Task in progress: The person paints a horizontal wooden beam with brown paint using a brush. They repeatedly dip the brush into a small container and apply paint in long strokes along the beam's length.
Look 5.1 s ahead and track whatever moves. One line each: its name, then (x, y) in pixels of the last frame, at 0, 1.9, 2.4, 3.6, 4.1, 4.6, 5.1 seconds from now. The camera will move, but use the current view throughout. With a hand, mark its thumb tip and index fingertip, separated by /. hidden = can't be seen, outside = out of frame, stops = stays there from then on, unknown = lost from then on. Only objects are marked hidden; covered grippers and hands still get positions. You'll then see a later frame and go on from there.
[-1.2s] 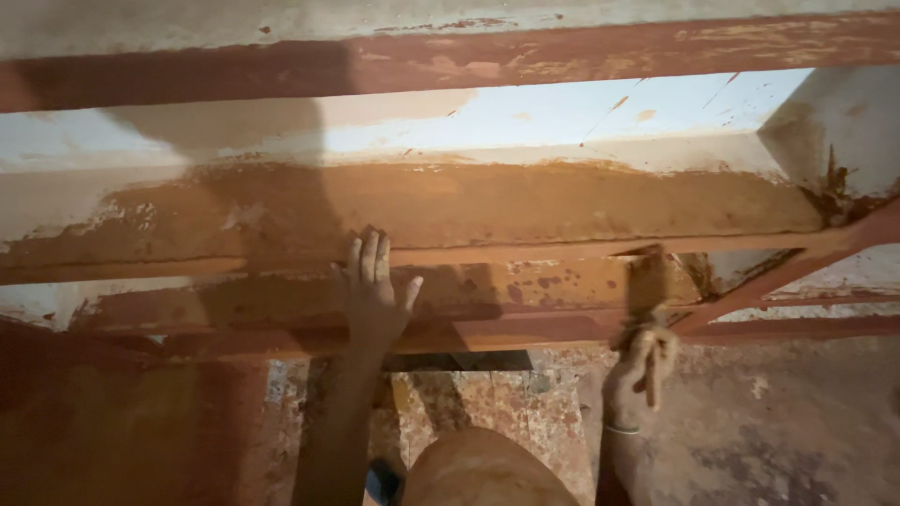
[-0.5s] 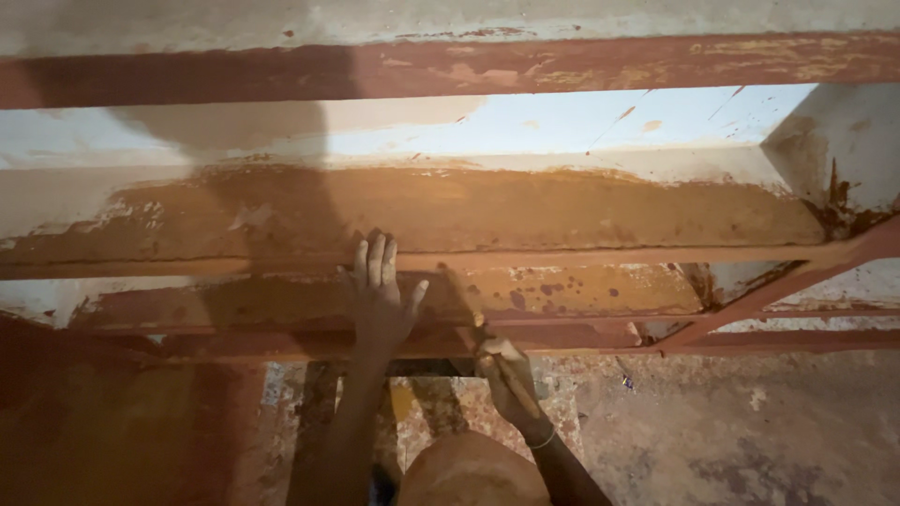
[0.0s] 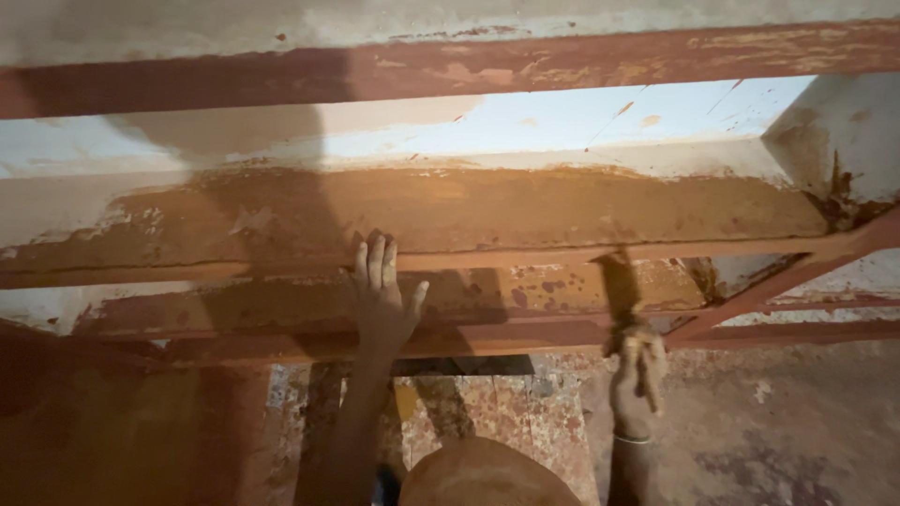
wide flat paintbrush: (629, 315) (589, 312) (616, 315) (648, 321) (439, 327) (600, 331) (337, 328)
left hand: (425, 281)/(392, 243) (425, 281)/(390, 242) (428, 281)/(391, 241) (426, 289)/(394, 244) (391, 305)/(366, 259) (276, 284)/(235, 248) (256, 281)/(241, 249)
right hand: (632, 339)/(636, 334) (585, 330)/(580, 330) (618, 337)/(611, 335) (639, 333)/(631, 324) (454, 354)/(447, 355) (594, 341)/(591, 334) (345, 360)/(344, 355)

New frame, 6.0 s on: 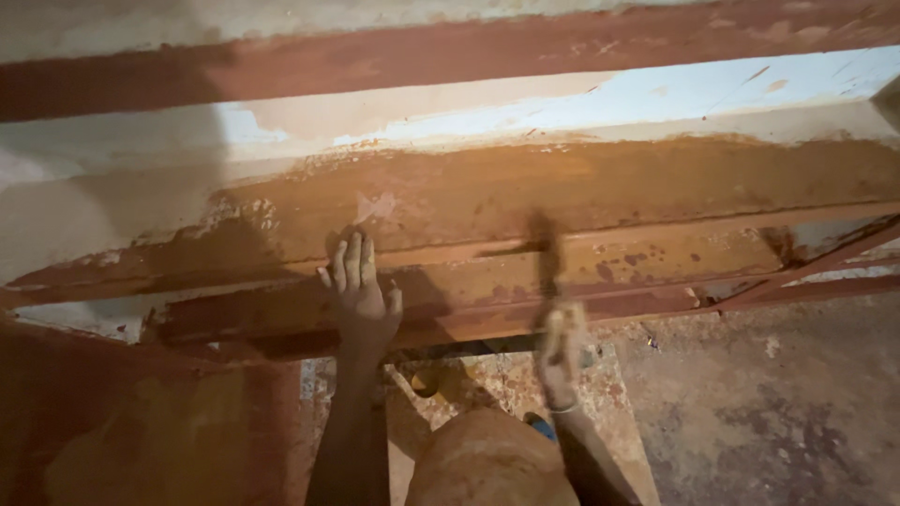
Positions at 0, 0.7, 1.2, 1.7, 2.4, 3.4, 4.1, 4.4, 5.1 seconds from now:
wide flat paintbrush: (551, 292) (634, 294) (473, 308) (568, 300) (520, 308) (630, 290) (630, 309) (487, 313) (533, 309)
left hand: (392, 286)/(367, 238) (395, 295)/(369, 240) (392, 295)/(369, 240) (394, 294)/(369, 241) (398, 280)/(365, 239) (399, 277)/(365, 238) (392, 284)/(368, 242) (356, 296)/(334, 255) (266, 291)/(210, 253)
right hand: (558, 316)/(553, 315) (645, 313)/(634, 314) (478, 335)/(476, 337) (579, 314)/(569, 311) (524, 326)/(521, 330) (634, 308)/(626, 310) (629, 331)/(618, 344) (512, 339)/(506, 333) (544, 324)/(532, 318)

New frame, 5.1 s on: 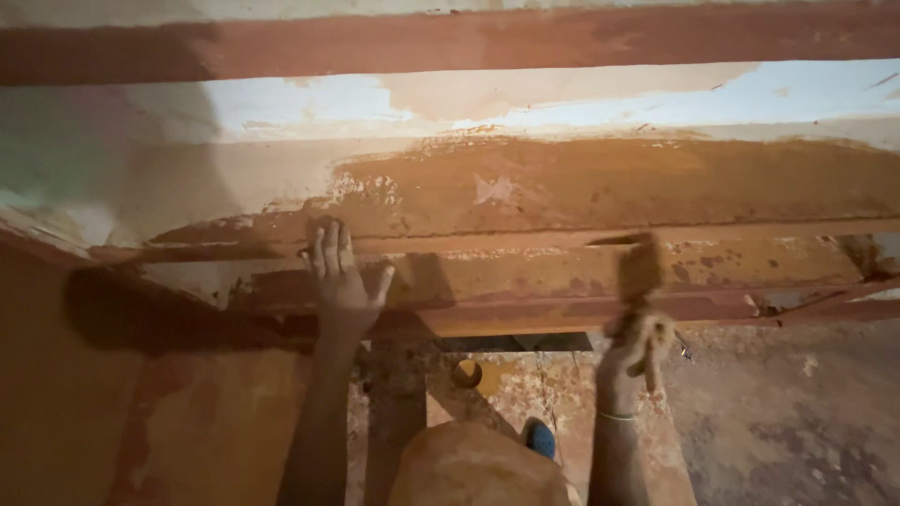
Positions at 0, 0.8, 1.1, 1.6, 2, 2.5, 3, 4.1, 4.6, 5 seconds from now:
wide flat paintbrush: (637, 299) (425, 312) (583, 298) (481, 301) (526, 288) (590, 288) (471, 296) (557, 293) (777, 312) (714, 280)
right hand: (649, 315)/(636, 309) (438, 330)/(436, 331) (586, 317)/(576, 316) (473, 321)/(470, 323) (541, 300)/(522, 299) (600, 303)/(578, 303) (505, 313)/(488, 308) (562, 331)/(560, 317) (787, 319)/(774, 318) (728, 285)/(720, 279)

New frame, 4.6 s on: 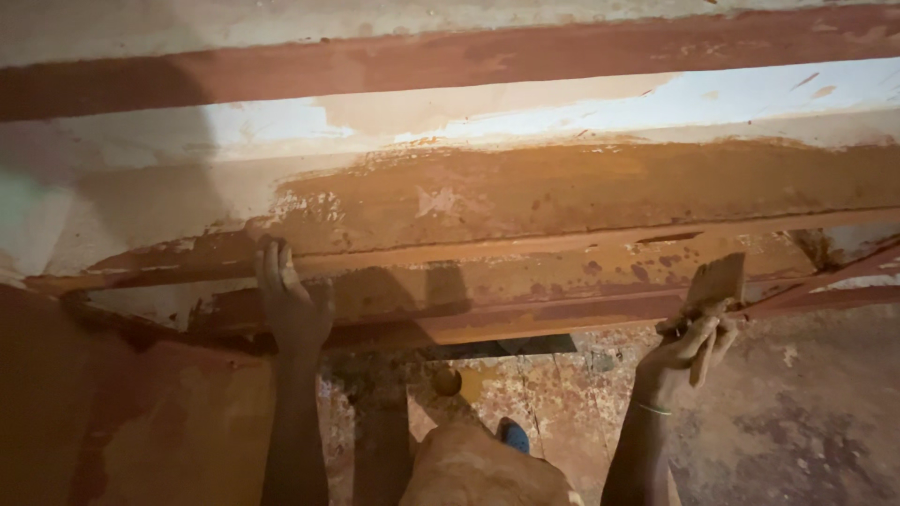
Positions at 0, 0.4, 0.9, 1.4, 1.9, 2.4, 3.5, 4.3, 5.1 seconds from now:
wide flat paintbrush: (706, 312) (651, 283) (584, 304) (461, 294) (451, 293) (471, 301) (480, 306) (661, 290) (748, 288)
left hand: (328, 270)/(284, 242) (320, 273)/(283, 241) (319, 289)/(285, 248) (266, 266)/(238, 228) (267, 269)/(244, 234) (275, 272)/(243, 234) (362, 266)/(342, 239) (424, 263)/(392, 231) (426, 259)/(389, 233)
right hand: (714, 318)/(705, 318) (663, 287)/(657, 281) (602, 316)/(593, 312) (456, 309)/(453, 303) (476, 304)/(457, 296) (469, 315)/(468, 315) (510, 312)/(497, 312) (657, 298)/(654, 302) (760, 297)/(748, 303)

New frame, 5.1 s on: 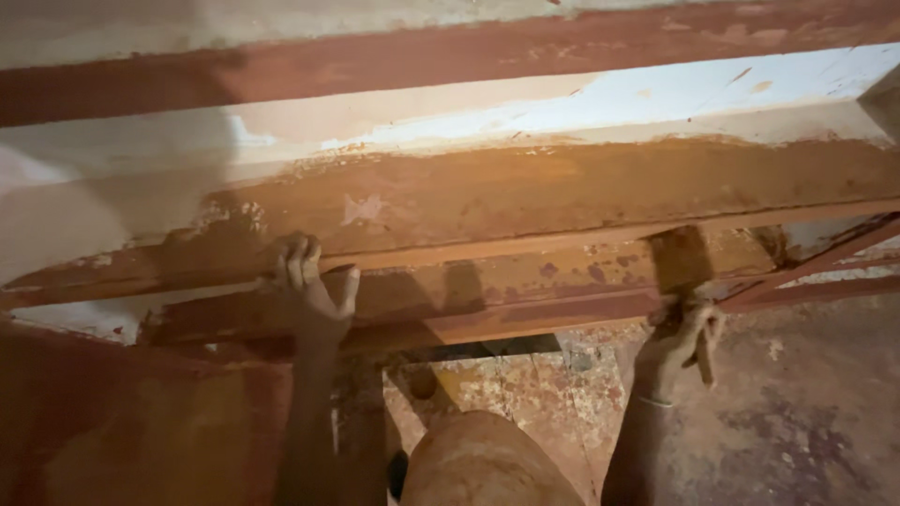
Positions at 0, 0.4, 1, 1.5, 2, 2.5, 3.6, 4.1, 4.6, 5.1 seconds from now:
wide flat paintbrush: (685, 292) (585, 289) (699, 283) (579, 295) (665, 283) (634, 287) (601, 292) (584, 293) (653, 289) (559, 298)
left hand: (352, 270)/(313, 244) (357, 266)/(317, 244) (354, 262)/(317, 244) (423, 267)/(388, 232) stops
right hand: (696, 302)/(686, 309) (587, 315)/(587, 312) (708, 302)/(698, 298) (585, 318)/(580, 315) (712, 312)/(684, 323) (628, 300)/(638, 308) (598, 311)/(594, 307) (591, 313)/(581, 317) (653, 304)/(647, 301) (565, 320)/(555, 323)

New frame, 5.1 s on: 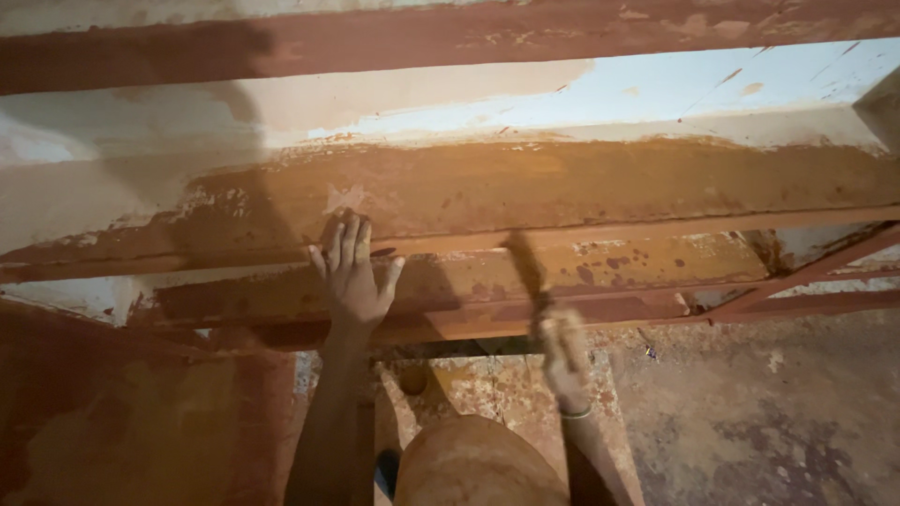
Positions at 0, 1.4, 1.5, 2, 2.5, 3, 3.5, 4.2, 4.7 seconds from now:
wide flat paintbrush: (541, 295) (615, 295) (566, 295) (530, 295) (462, 297) (481, 294) (441, 298) (496, 305) (318, 317)
left hand: (398, 258)/(364, 222) (404, 269)/(366, 224) (403, 270)/(365, 224) (398, 276)/(367, 226) (387, 279)/(360, 226) (278, 259)/(248, 226) (282, 265)/(245, 228) (282, 272)/(247, 230) (277, 281)/(248, 232)
right hand: (546, 317)/(536, 321) (606, 308)/(601, 308) (555, 307)/(550, 308) (528, 316)/(523, 315) (459, 318)/(458, 317) (499, 319)/(481, 322) (438, 310)/(437, 312) (495, 319)/(497, 317) (325, 337)/(323, 333)

